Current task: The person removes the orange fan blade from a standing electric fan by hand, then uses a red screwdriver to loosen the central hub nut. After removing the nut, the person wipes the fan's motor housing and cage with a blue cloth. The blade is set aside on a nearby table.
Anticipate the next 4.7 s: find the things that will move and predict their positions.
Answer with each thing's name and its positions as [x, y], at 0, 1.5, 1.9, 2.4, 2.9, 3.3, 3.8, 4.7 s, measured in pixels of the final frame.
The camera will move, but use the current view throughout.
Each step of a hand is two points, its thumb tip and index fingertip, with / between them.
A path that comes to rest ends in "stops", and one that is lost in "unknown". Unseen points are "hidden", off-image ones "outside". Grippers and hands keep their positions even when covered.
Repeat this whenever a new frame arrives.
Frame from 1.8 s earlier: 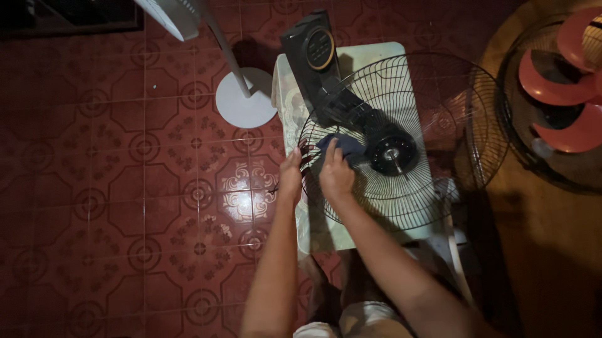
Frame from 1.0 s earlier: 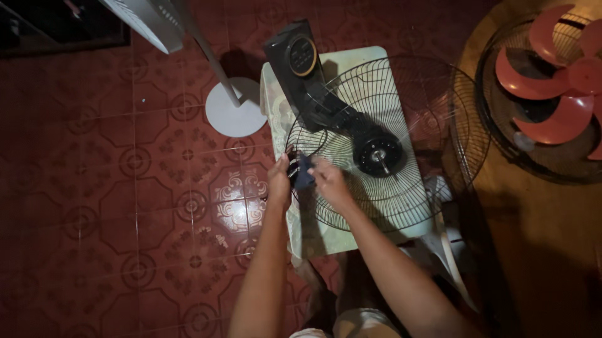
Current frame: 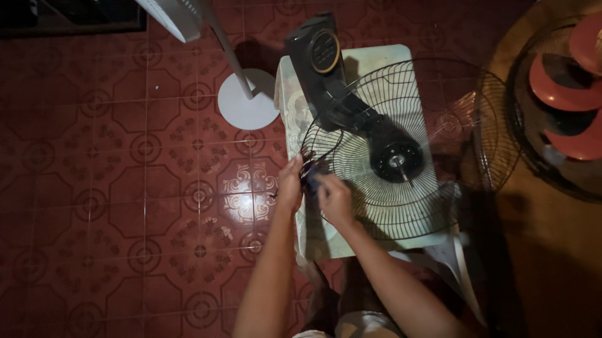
blue cloth: [313, 179] [316, 202] [315, 196] [324, 191] [333, 185] [316, 207] [318, 199] [330, 215]
left hand: [296, 158]/[307, 156] [295, 177]/[311, 177] [295, 185]/[317, 186] [296, 185]/[320, 186] [294, 188]/[317, 188] [296, 189]/[321, 190] [299, 191]/[323, 190] [299, 194]/[326, 193]
right hand: [324, 186]/[322, 174] [325, 201]/[322, 191] [321, 205]/[319, 194] [331, 200]/[328, 190] [340, 193]/[338, 183] [324, 213]/[317, 202] [329, 207]/[325, 195] [340, 214]/[334, 208]

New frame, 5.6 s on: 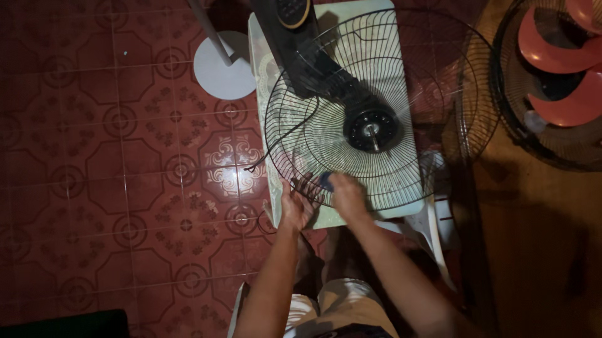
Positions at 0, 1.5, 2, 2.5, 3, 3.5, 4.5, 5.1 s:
blue cloth: [326, 180] [344, 212] [343, 202] [365, 192] [379, 171] [383, 199] [391, 175] [381, 183]
left hand: [280, 178]/[312, 174] [279, 177]/[310, 172] [278, 177]/[310, 173] [285, 176]/[312, 171] [334, 201]/[341, 201] [361, 194]/[367, 188] [374, 189]/[385, 187] [376, 194]/[387, 190]
right hand: [338, 191]/[330, 180] [358, 213]/[348, 205] [357, 213]/[348, 201] [376, 197]/[368, 188] [394, 178]/[384, 170] [394, 201]/[387, 195] [404, 172]/[398, 168] [398, 185]/[392, 181]

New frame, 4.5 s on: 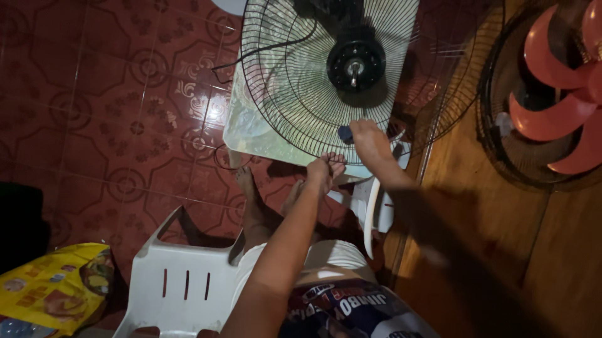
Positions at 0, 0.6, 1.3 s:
blue cloth: [346, 134] [334, 141] [340, 129]
right hand: [359, 136]/[355, 130] [349, 148]/[344, 143] [352, 139]/[345, 132]

